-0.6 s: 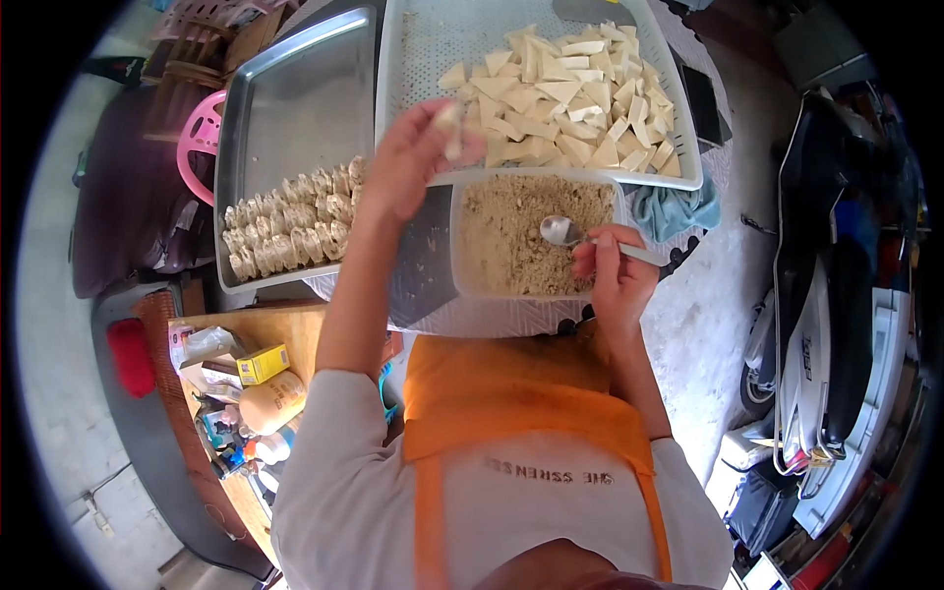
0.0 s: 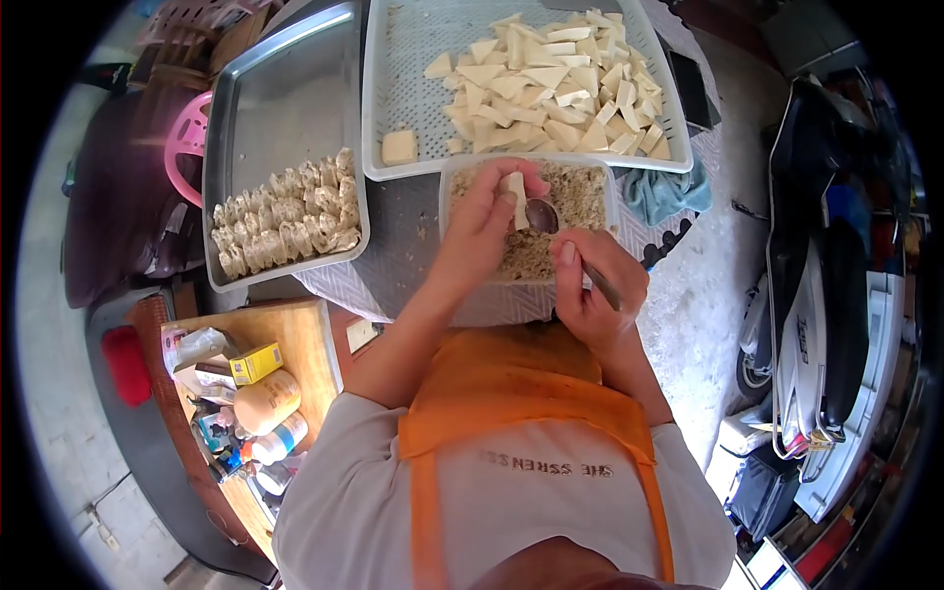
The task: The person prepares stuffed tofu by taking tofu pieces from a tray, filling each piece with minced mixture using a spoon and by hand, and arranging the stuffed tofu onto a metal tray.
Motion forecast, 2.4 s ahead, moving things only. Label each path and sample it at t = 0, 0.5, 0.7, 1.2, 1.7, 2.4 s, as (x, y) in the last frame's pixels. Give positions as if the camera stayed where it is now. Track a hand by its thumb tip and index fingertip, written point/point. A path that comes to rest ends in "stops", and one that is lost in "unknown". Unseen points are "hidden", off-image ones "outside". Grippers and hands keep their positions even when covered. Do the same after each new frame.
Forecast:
metal spoon: (571, 251) (561, 248) (614, 215) (596, 203) (592, 210) (585, 190)
triangular tofu piece: (516, 198) (536, 206) (508, 200) (490, 197) (520, 206) (488, 187)
left hand: (511, 199)/(533, 171) (529, 211)/(556, 200) (514, 201)/(527, 181) (495, 204)/(509, 176) (519, 218)/(544, 182) (495, 179)/(508, 170)
right hand: (566, 247)/(566, 237) (559, 235)/(554, 228) (609, 208)/(599, 211) (606, 191)/(590, 196) (591, 201)/(579, 204) (583, 179)/(577, 194)

